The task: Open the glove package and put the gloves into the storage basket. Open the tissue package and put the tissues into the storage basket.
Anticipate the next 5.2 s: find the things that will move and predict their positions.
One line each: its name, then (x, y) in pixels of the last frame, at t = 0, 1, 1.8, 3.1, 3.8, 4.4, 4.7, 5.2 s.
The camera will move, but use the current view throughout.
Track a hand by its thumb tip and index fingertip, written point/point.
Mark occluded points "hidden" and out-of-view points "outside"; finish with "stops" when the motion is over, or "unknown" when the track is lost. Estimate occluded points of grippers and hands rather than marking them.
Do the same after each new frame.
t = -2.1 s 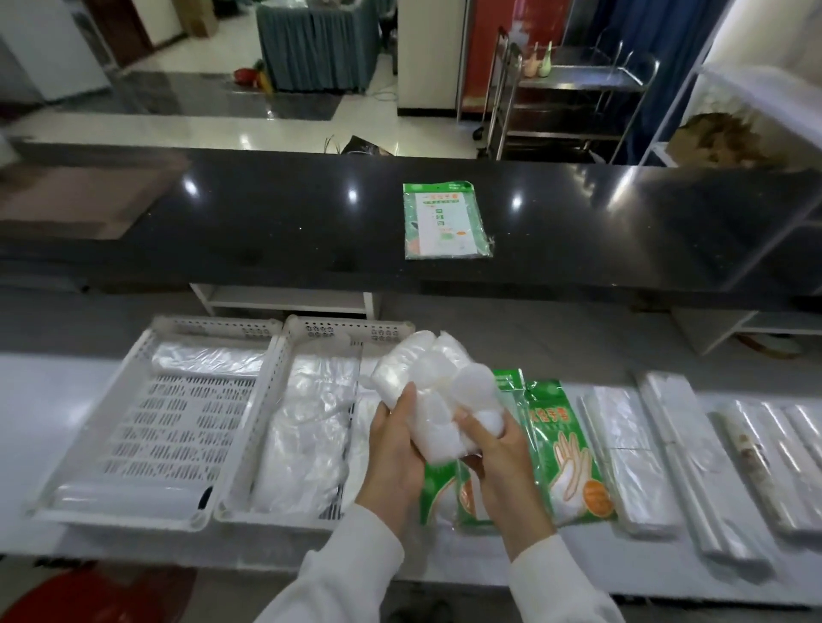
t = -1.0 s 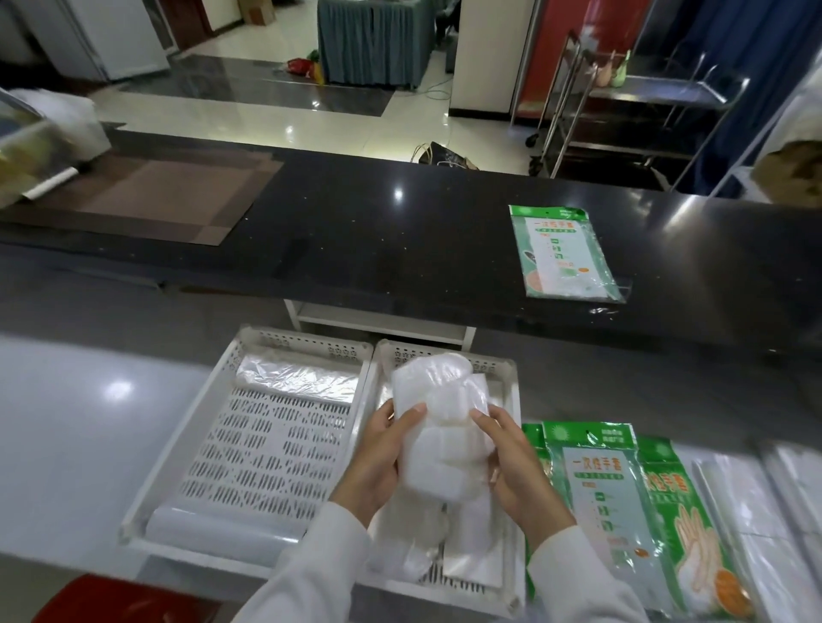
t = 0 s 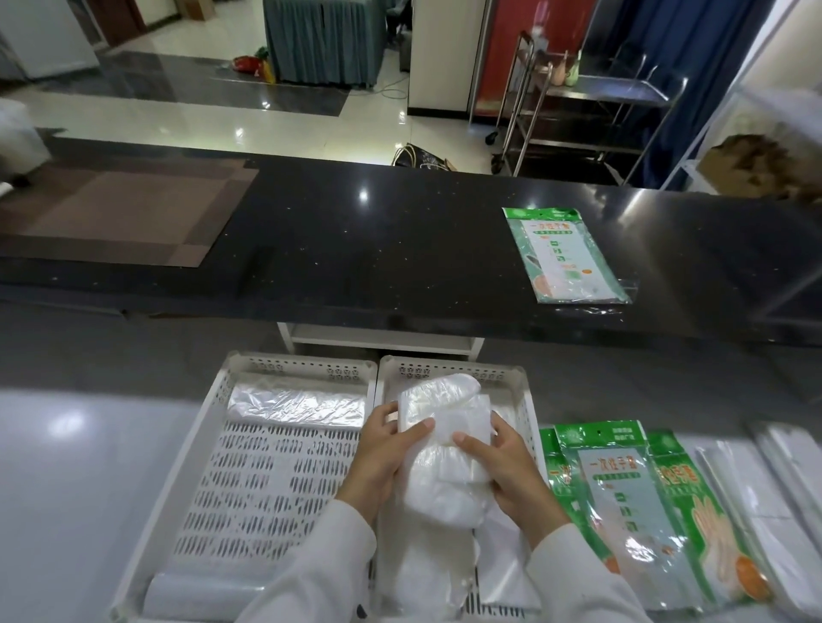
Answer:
bunch of clear plastic gloves: (446, 447) (433, 423) (424, 421) (412, 422) stops
clear green glove wrapper with white label: (629, 514) (629, 514) (629, 514) (662, 529) (691, 447) (623, 300) (583, 257) (564, 251)
left hand: (436, 423)/(412, 406) (430, 425)/(423, 391) (453, 447)/(453, 420) (633, 539)/(623, 519) (653, 465)/(645, 451) (584, 289)/(590, 278) (543, 249)/(547, 237) (528, 244)/(527, 234)
right hand: (451, 437)/(456, 415) (437, 408)/(447, 398) (512, 439)/(502, 427) (699, 541)/(694, 524) (750, 458)/(758, 446) (676, 300)/(669, 294) (631, 255)/(625, 250) (603, 248)/(603, 241)

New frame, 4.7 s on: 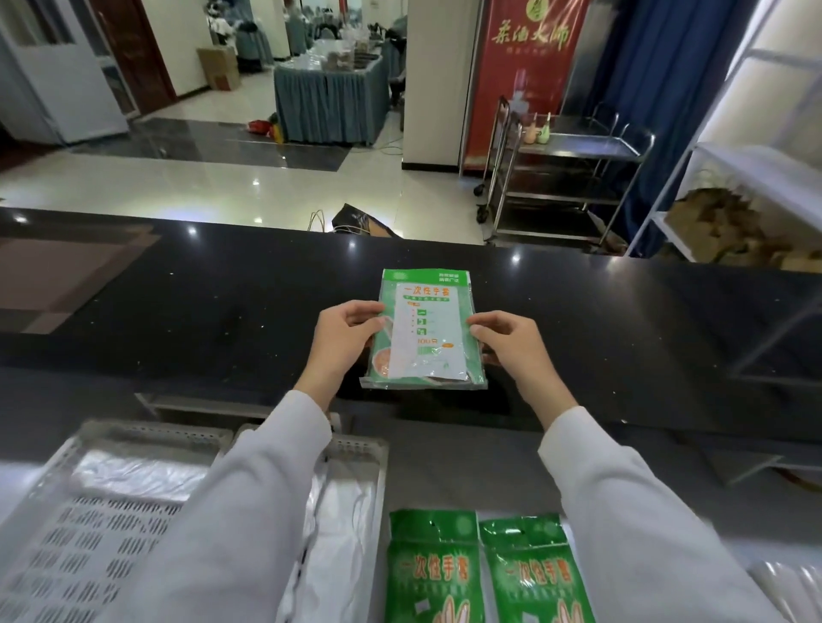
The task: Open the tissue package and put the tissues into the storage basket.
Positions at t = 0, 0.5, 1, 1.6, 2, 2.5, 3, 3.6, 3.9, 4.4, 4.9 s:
green glove pack with hand picture: (434, 575) (434, 575) (434, 575) (434, 575) (422, 588) (422, 594) (428, 604) outside (426, 592) stops
green glove pack with hand picture: (534, 575) (534, 575) (534, 575) (534, 575) outside outside outside outside (540, 609) stops
left hand: (380, 320)/(384, 308) (387, 312)/(387, 302) (356, 330)/(366, 321) (399, 492)/(416, 490) outside/(453, 580) outside/(457, 589) outside/(456, 587) outside/(475, 619) outside outside outside/(637, 617)
right hand: (474, 327)/(467, 321) (466, 316)/(466, 308) (503, 325)/(496, 321) (562, 489)/(553, 482) (534, 620)/(539, 576) outside/(536, 579) outside/(536, 583) outside outside outside outside/(654, 615)

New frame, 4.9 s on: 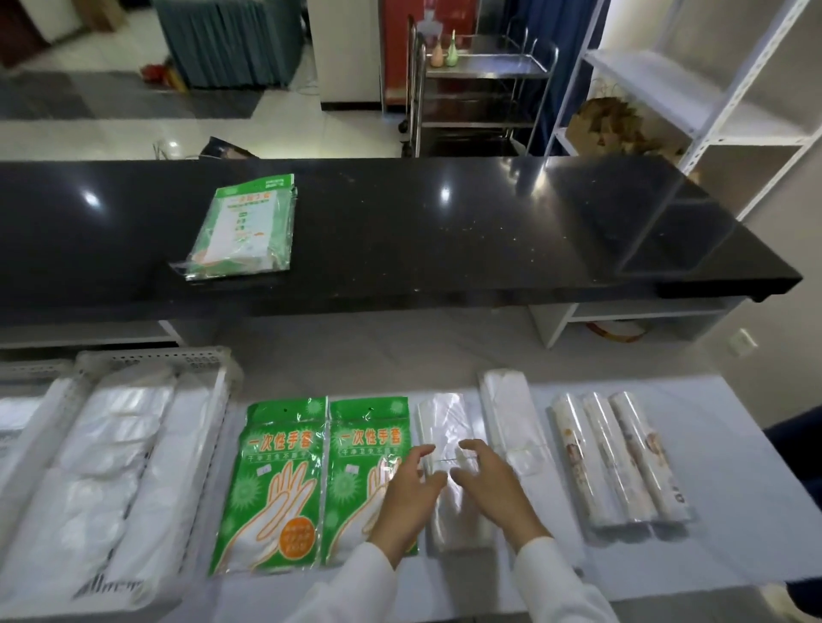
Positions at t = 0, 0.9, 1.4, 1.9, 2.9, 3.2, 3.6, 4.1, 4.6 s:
folded stack of clear plastic sheets: (452, 469) (393, 450) (268, 459) (176, 486) (169, 492) (167, 509) (159, 516) (193, 479) (274, 350)
thin rubber band: (450, 460) (390, 441) (275, 449) (162, 469) (135, 407) (139, 402) (151, 392) (135, 352) (187, 242)
left hand: (443, 476)/(439, 448) (386, 458)/(370, 435) (251, 459)/(237, 445) (113, 473)/(108, 471) (97, 406)/(87, 402) (116, 403)/(114, 395) (119, 391)/(119, 383) (112, 358)/(104, 353) (167, 243)/(166, 237)
right hand: (455, 473)/(459, 446) (409, 444)/(401, 433) (275, 458)/(282, 442) (174, 488)/(201, 452) (165, 494)/(183, 470) (169, 507)/(181, 483) (158, 513)/(176, 487) (184, 484)/(210, 455) (269, 354)/(284, 342)

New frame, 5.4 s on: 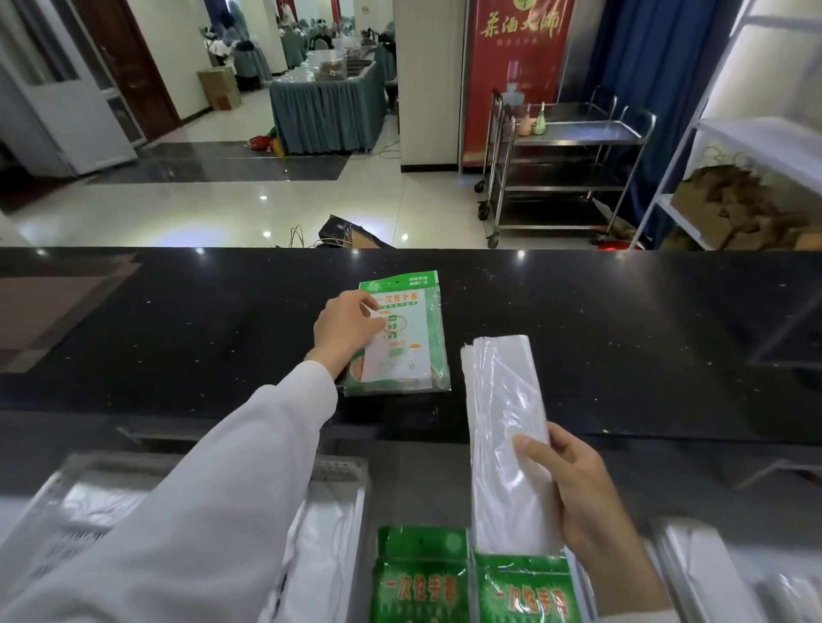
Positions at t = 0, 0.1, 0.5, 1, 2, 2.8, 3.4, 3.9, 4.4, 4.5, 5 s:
folded stack of clear plastic sheets: (511, 444) (504, 449) (444, 491) (307, 567) (87, 536) (131, 504) (123, 511) stops
left hand: (385, 319)/(379, 309) (375, 322)/(365, 297) (380, 446)/(376, 436) (282, 572)/(286, 544) (60, 545)/(66, 529) (121, 510)/(105, 518) (111, 533)/(84, 535) (97, 550)/(91, 537) (160, 555)/(166, 541) (198, 565)/(204, 547) outside/(395, 619)
right hand: (516, 447)/(508, 429) (509, 452)/(502, 434) (444, 496)/(444, 475) (310, 569)/(314, 547) (137, 538)/(132, 519) (185, 502)/(177, 493) (176, 510)/(172, 500) (177, 540)/(173, 530) (286, 567)/(277, 556) (320, 575)/(310, 563) outside/(485, 613)

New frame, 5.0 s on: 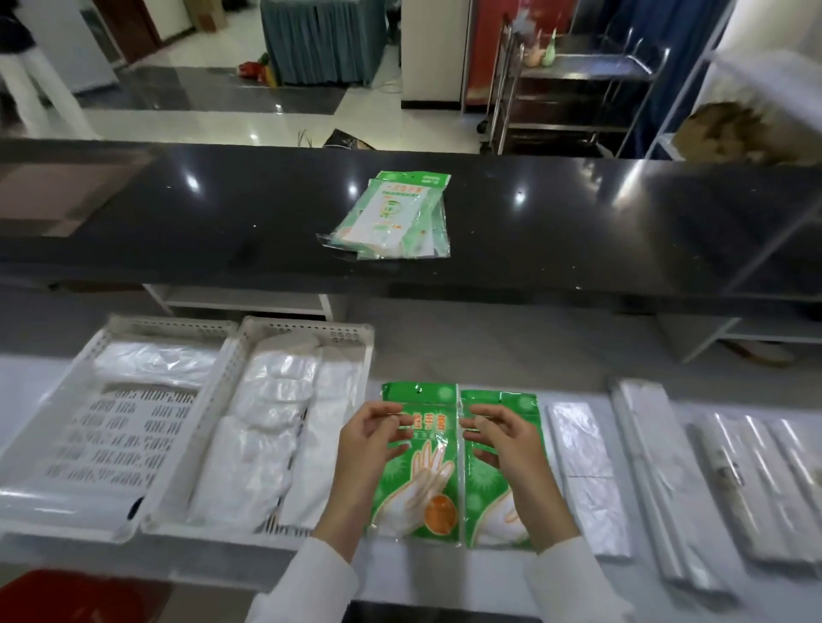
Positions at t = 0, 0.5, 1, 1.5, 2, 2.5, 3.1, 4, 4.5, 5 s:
long folded stack of white plastic sheets: (668, 478) (668, 478) (668, 478) (668, 478) (658, 482) (663, 479) (584, 447) (506, 443) (520, 434) (520, 425)
thin rubber band: hidden hidden hidden (696, 466) (685, 466) (690, 454) (594, 425) (477, 402) (473, 374) (438, 335)
left hand: (395, 424)/(400, 414) (468, 448)/(476, 443) (558, 493)/(570, 489) (664, 498)/(674, 482) (668, 495)/(651, 464) (686, 499)/(660, 462) (588, 442)/(588, 425) (457, 398)/(463, 410) (462, 384)/(446, 376) (429, 328)/(426, 332)
right hand: (477, 423)/(470, 414) (535, 468)/(528, 457) (656, 505)/(648, 491) (737, 500)/(726, 483) (710, 488)/(703, 464) (690, 455)/(682, 454) (589, 443)/(594, 425) (496, 441)/(491, 418) (520, 436)/(509, 414) (529, 438)/(522, 414)

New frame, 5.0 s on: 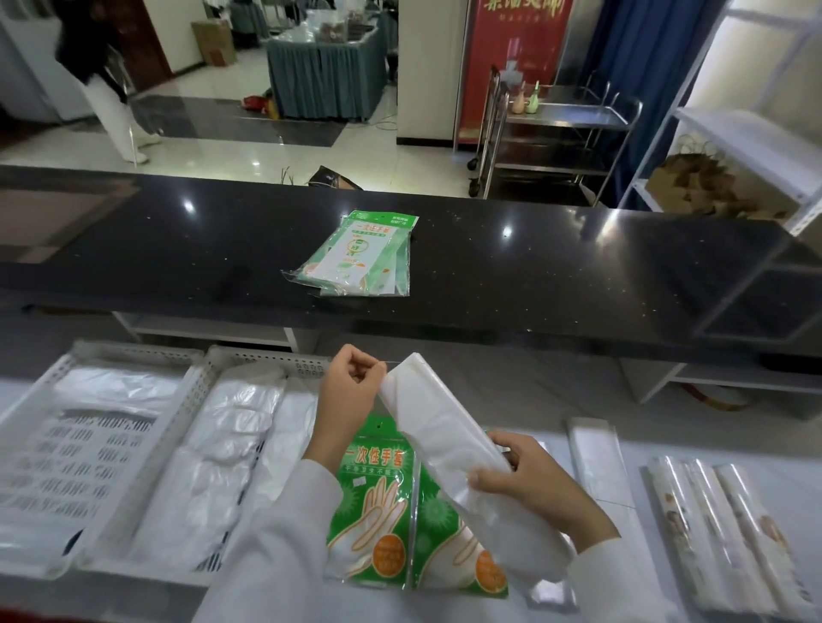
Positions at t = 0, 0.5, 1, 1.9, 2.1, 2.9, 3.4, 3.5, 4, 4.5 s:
long folded stack of white plastic sheets: (469, 465) (476, 451) (489, 398) (492, 382) (488, 393) (418, 456) (354, 480) (337, 480) (268, 457) (287, 468)
thin rubber band: (389, 372) (349, 312) (356, 247) (356, 250) (356, 250) hidden hidden hidden hidden hidden
left hand: (381, 366)/(377, 370) (350, 317)/(346, 319) (356, 248)/(355, 247) (351, 247)/(341, 234) (341, 253)/(339, 245) (380, 426)/(388, 434) (343, 465)/(329, 448) (323, 460)/(309, 442) (257, 440)/(249, 420) (276, 454)/(269, 430)
right hand: (468, 479)/(465, 454) (473, 456)/(475, 437) (483, 399)/(483, 381) (485, 379)/(486, 363) (477, 390)/(479, 375) (406, 454)/(406, 427) (336, 476)/(348, 455) (326, 475)/(338, 457) (326, 458)/(322, 456) (385, 440)/(384, 440)

